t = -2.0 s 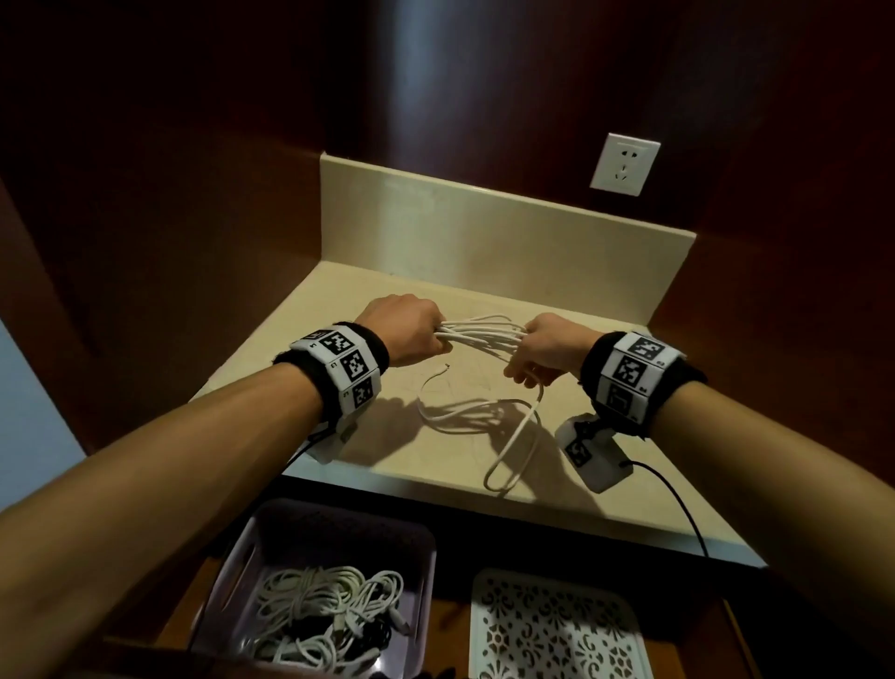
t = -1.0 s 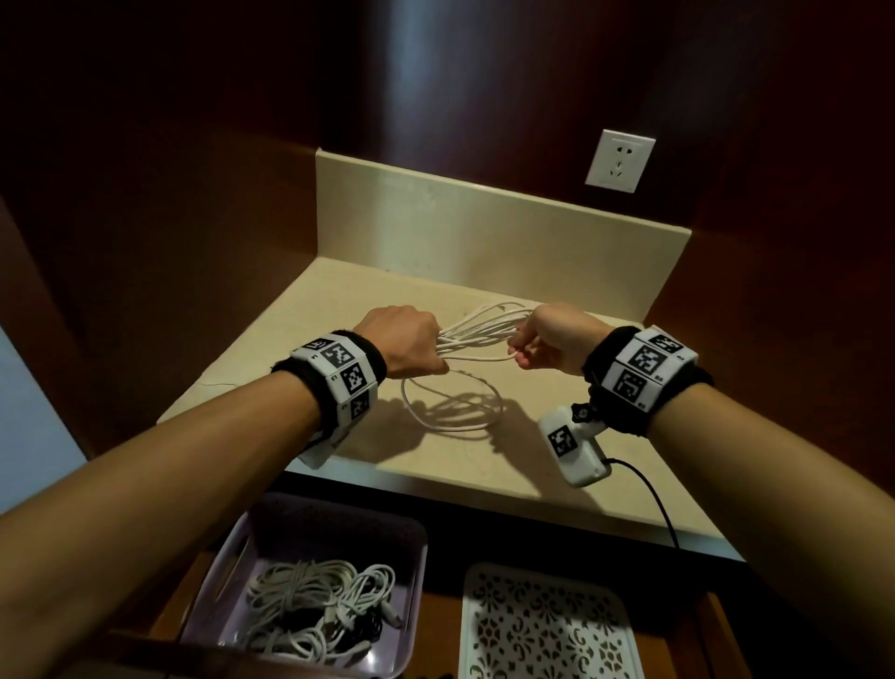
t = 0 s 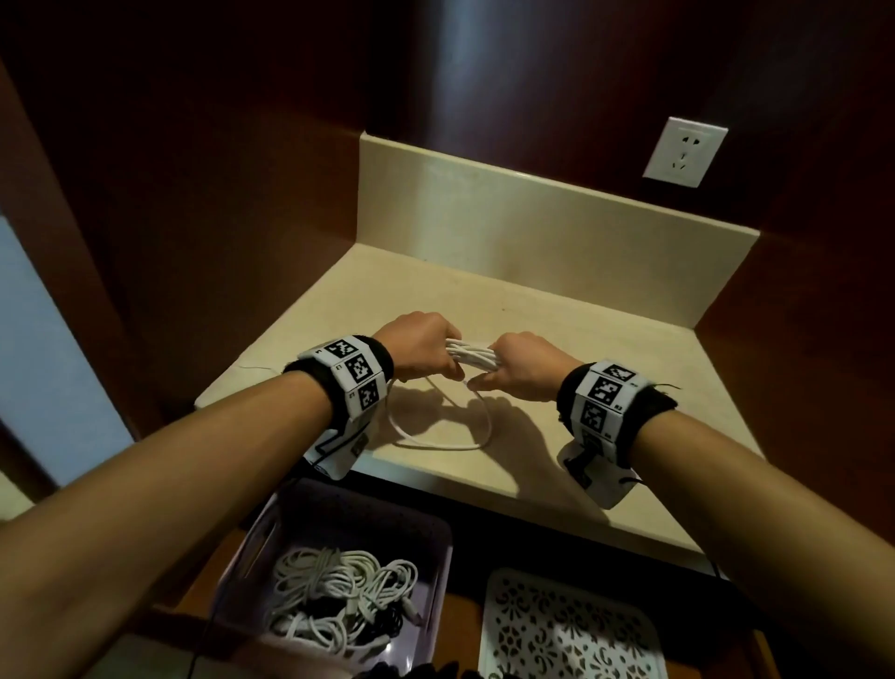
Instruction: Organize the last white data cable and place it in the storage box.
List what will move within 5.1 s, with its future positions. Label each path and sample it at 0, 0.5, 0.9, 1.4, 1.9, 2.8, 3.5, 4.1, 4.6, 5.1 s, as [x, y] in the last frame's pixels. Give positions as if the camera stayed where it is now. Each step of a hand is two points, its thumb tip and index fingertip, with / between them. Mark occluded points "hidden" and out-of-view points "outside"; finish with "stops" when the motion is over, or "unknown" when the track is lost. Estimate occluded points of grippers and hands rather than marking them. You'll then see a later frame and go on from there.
white data cable: [471, 354] [467, 337] [460, 331] [437, 348] [447, 345] [464, 325] [479, 317] [488, 336] [485, 349] [464, 302]
left hand: [463, 377]/[456, 369] [444, 359]/[446, 350] [429, 338]/[438, 339] [404, 354]/[412, 354] [440, 394]/[421, 357] [457, 333]/[442, 329] [429, 348]/[483, 285] [449, 338]/[461, 334] [473, 356]/[452, 359] [440, 322]/[416, 330]
right hand: [467, 382]/[493, 376] [465, 365]/[482, 369] [471, 382]/[440, 361] [450, 401]/[456, 399] [481, 371]/[486, 371] [467, 334]/[475, 356] [499, 341]/[490, 350] [513, 359]/[508, 365] [500, 364]/[515, 366] [497, 345]/[531, 284]

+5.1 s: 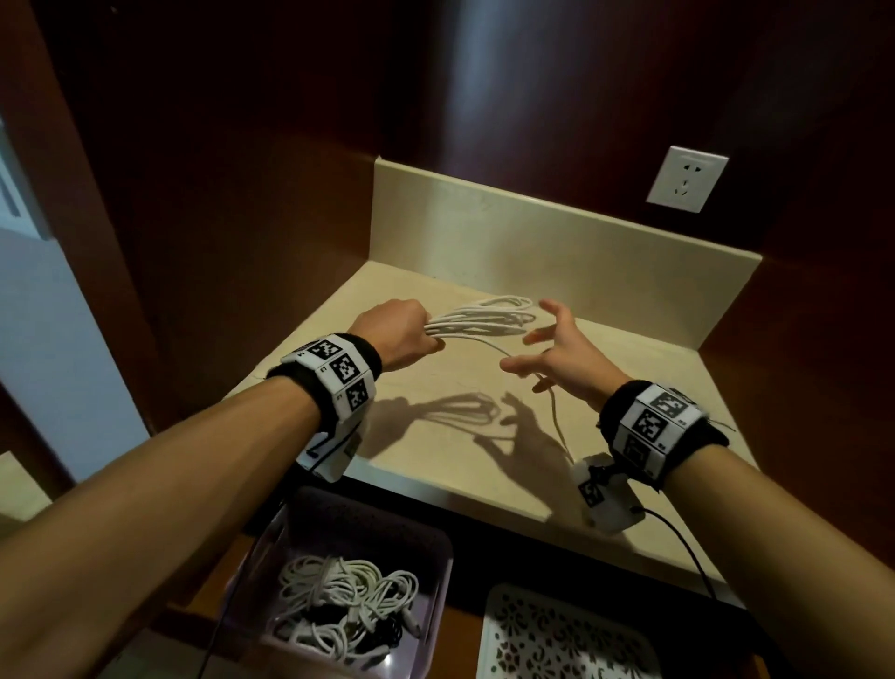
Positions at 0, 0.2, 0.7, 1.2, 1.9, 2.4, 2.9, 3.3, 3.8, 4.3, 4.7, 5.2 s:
white data cable: [468, 321] [453, 298] [469, 372] [454, 316] [481, 307] [472, 363] [472, 291] [480, 300] [485, 308] [486, 304] [472, 280] [489, 305]
left hand: [446, 339]/[423, 346] [432, 327]/[409, 338] [422, 373]/[408, 372] [433, 355]/[412, 351] [456, 310]/[427, 330] [454, 358]/[421, 361] [445, 290]/[440, 309] [455, 297]/[447, 327] [472, 365]/[458, 313] [444, 317]/[456, 307] [433, 305]/[454, 307] [430, 359]/[469, 346]
right hand: [499, 362]/[533, 304] [510, 349]/[500, 361] [504, 338]/[519, 356] [477, 318]/[472, 335] [500, 349]/[490, 359] [518, 301]/[513, 324] [485, 331]/[483, 338] [488, 332]/[511, 267] [490, 319]/[513, 289] [497, 306]/[507, 292] [490, 324]/[473, 331] [499, 337]/[504, 293]

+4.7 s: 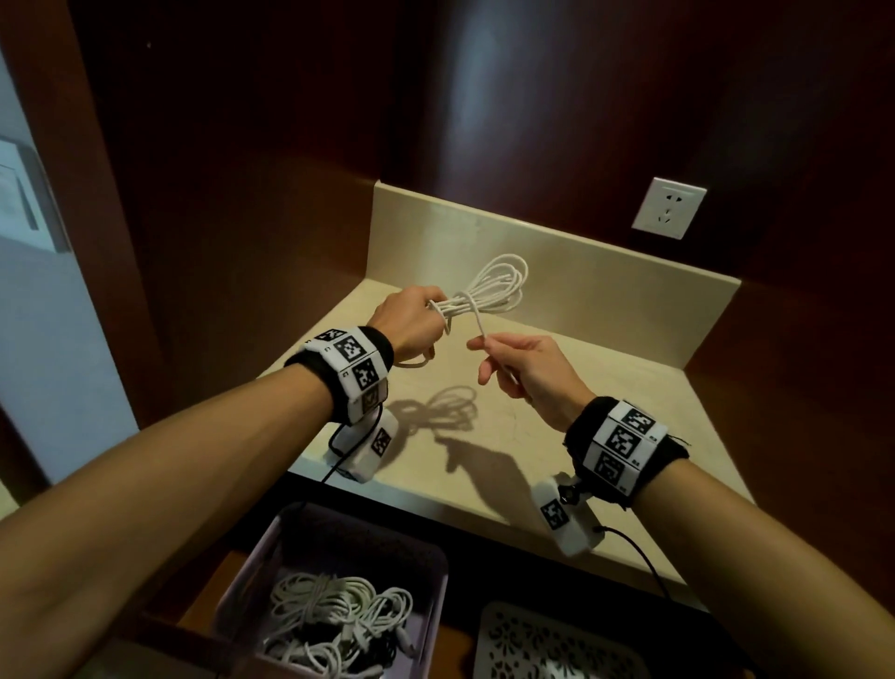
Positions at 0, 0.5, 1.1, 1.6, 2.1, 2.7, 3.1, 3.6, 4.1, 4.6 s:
white data cable: [470, 298] [486, 321] [488, 320] [489, 319] [494, 335] [500, 336] [508, 333] [520, 332] [522, 341] [515, 342]
left hand: [432, 322]/[452, 323] [429, 373]/[466, 361] [455, 377]/[455, 320] [440, 344]/[442, 342] [446, 383]/[456, 379] [456, 356]/[487, 338] [461, 365]/[488, 355] [522, 344]/[494, 363] [514, 334]/[480, 366] [506, 328]/[479, 367]
right hand: [487, 341]/[470, 347] [495, 353]/[500, 311] [489, 341]/[494, 328] [489, 339]/[490, 331] [495, 344]/[500, 335] [511, 350]/[505, 338] [528, 346]/[531, 330] [531, 352]/[529, 338] [537, 363]/[538, 362] [536, 340]/[534, 336]

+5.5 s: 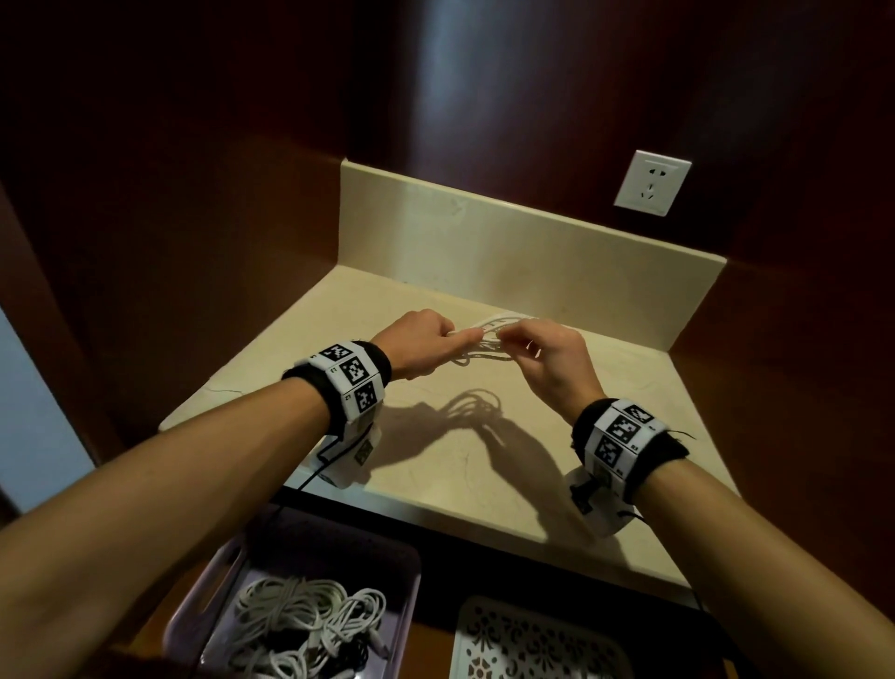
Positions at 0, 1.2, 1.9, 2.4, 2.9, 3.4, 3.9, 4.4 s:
white data cable: [485, 340] [475, 333] [459, 334] [444, 343] [430, 375] [411, 409] [183, 503] outside
left hand: [482, 327]/[453, 360] [467, 323]/[443, 352] [459, 356]/[445, 346] [453, 354]/[456, 351] [454, 387]/[446, 385] [445, 411]/[436, 365] [357, 440]/[335, 446] [300, 521]/[280, 524]
right hand: [505, 345]/[500, 337] [517, 323]/[504, 312] [556, 320]/[540, 323] [523, 350]/[517, 310] [471, 400]/[474, 386] [466, 407]/[474, 418] [382, 467]/[386, 429] [321, 542]/[326, 522]

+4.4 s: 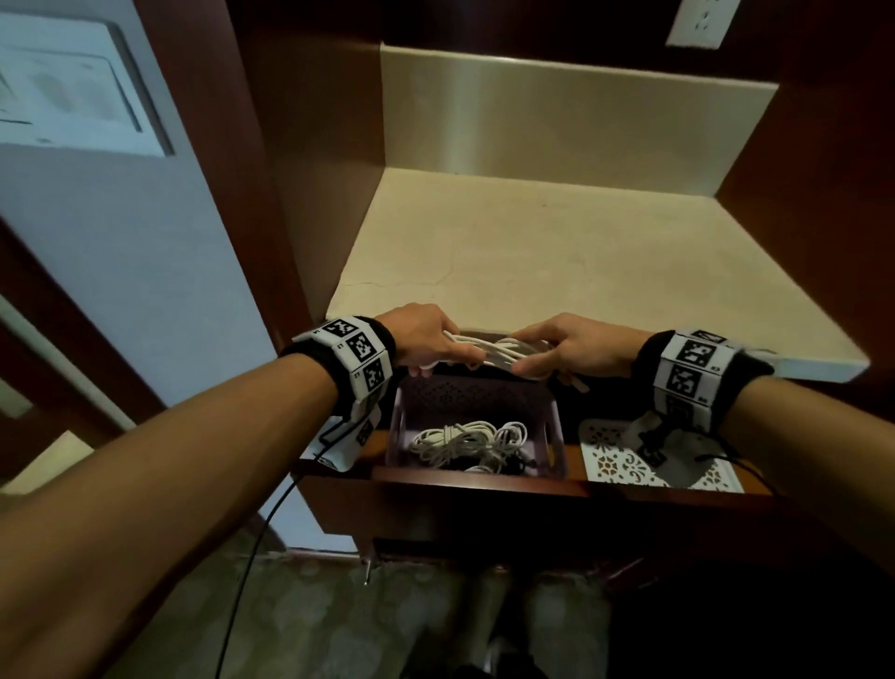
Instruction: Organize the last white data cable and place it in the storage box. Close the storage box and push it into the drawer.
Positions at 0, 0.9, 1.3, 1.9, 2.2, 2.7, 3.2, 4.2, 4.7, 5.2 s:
white data cable: [489, 350] [475, 403] [468, 426] [464, 424] [464, 421] [530, 452] stops
white perforated box lid: [654, 465] [654, 465] [654, 465] [654, 465] [654, 465] [654, 465] [654, 465] [654, 465] [654, 465] [678, 524]
wooden drawer: [566, 469] [566, 469] [566, 469] [566, 469] [566, 469] [566, 469] [560, 473] [579, 520] [594, 523] [594, 523]
left hand: [488, 354]/[462, 366] [473, 357]/[448, 363] [462, 354]/[438, 369] [453, 356]/[429, 373] [462, 357]/[438, 374] [495, 362]/[472, 370] [574, 410]/[548, 396] [639, 424]/[618, 386] [677, 442]/[654, 411] [674, 471]/[650, 444]
right hand: [511, 364]/[501, 356] [503, 399]/[514, 401] [505, 435]/[490, 422] [509, 443]/[515, 427] [511, 444]/[515, 429] [526, 431]/[524, 411] [617, 481]/[621, 459] [629, 545]/[623, 509] [700, 487]/[697, 450] [696, 492]/[678, 444]

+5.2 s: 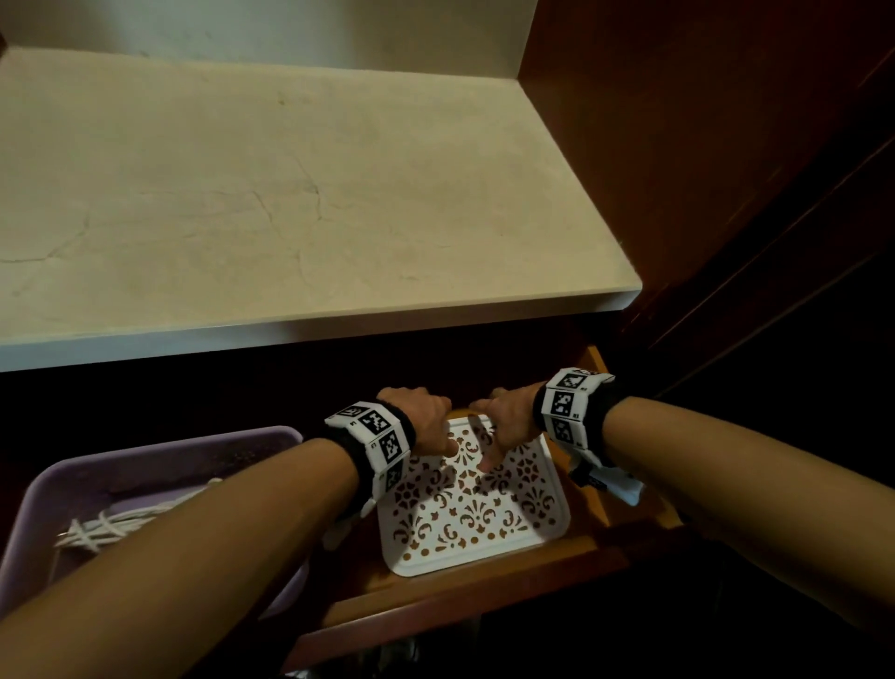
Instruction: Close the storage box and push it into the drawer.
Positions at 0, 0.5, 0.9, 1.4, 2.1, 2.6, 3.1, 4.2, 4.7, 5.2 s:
white perforated box lid: [473, 493] [473, 482] [482, 489] [504, 528] outside outside outside [59, 595] [54, 603] [22, 624]
left hand: [459, 442]/[444, 408] [456, 444]/[438, 420] [451, 416]/[452, 414] [446, 410]/[445, 404] [361, 443]/[361, 346] [163, 517]/[174, 418] [122, 519]/[153, 428] [131, 533]/[177, 428] [106, 604]/[177, 436] [86, 588]/[168, 435]
right hand: [478, 465]/[474, 401] [486, 472]/[482, 411] [497, 431]/[487, 402] [520, 404]/[502, 385] [430, 370]/[406, 351] [237, 407]/[225, 402] [213, 425]/[214, 425] [242, 410]/[234, 401] [240, 575]/[199, 433] [246, 578]/[223, 433]

